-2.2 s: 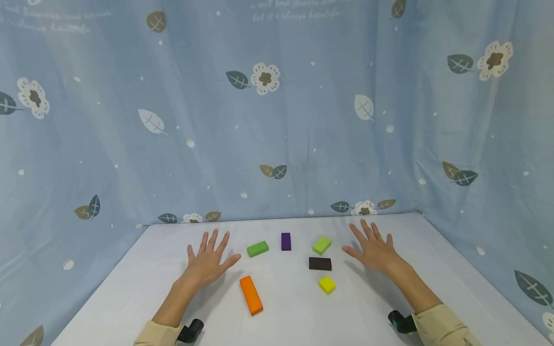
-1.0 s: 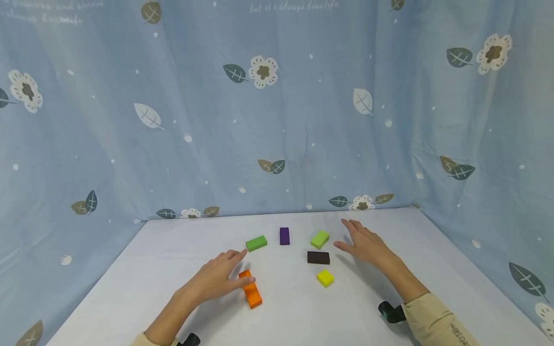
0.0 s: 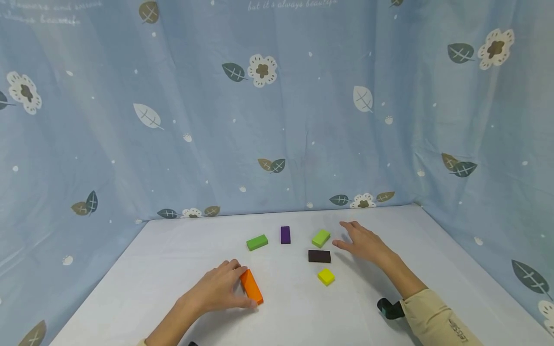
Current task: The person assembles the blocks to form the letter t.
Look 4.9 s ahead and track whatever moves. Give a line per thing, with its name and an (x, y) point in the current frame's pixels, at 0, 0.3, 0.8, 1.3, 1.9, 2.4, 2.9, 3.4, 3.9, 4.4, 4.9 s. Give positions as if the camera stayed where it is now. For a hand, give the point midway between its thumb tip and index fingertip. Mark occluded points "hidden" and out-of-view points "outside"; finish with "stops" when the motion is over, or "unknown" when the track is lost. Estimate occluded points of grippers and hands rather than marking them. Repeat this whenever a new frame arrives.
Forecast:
long orange block: (252, 287) (252, 287) (253, 287) (254, 287) (254, 287) (253, 287) (252, 287) (253, 289) (257, 286) (265, 277) (272, 270)
left hand: (248, 292) (248, 292) (249, 291) (249, 290) (250, 291) (249, 292) (248, 292) (250, 292) (253, 289) (262, 281) (269, 273)
right hand: (338, 235) (335, 236) (324, 237) stops

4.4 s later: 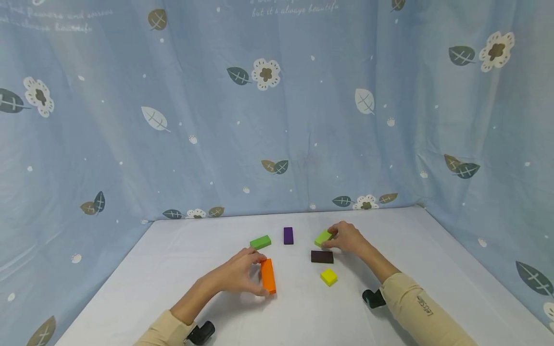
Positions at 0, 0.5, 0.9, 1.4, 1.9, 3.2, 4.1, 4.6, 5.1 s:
long orange block: (268, 277) (275, 270) (277, 270) (278, 270) (280, 270) (284, 270) (285, 271) stops
left hand: (265, 281) (272, 273) (274, 272) (276, 273) (278, 273) (282, 273) (283, 274) stops

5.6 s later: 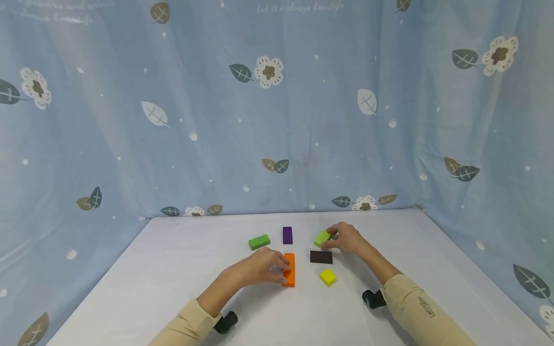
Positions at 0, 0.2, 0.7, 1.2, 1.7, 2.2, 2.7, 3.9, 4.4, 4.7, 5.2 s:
light lime-green block: (323, 237) (323, 237) (322, 237) (322, 236) (321, 237) (320, 237) (321, 238) (318, 237) (316, 237) (315, 238) (311, 240)

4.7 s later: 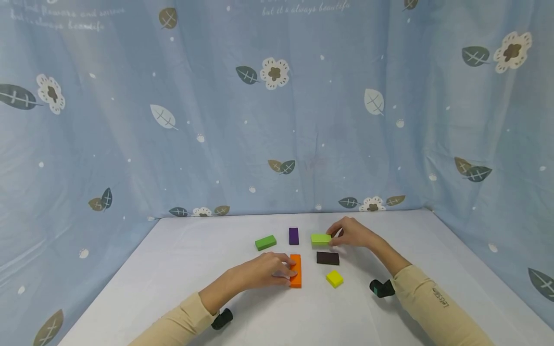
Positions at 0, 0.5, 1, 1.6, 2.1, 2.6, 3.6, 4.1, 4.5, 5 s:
light lime-green block: (321, 239) (318, 241) (314, 244) (308, 245) (305, 247) stops
right hand: (327, 241) (322, 243) (318, 245) (313, 247) (310, 249) (309, 250) (312, 253) stops

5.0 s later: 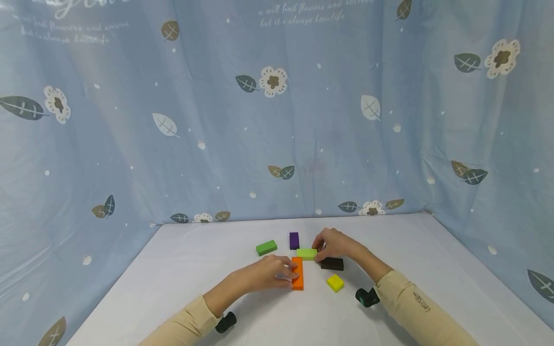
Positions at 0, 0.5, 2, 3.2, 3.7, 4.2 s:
left hand: (293, 286) (294, 286) (292, 287) (292, 285) (282, 271) (264, 250)
right hand: (312, 258) (306, 261) (301, 283) (302, 282) (303, 278) (299, 280)

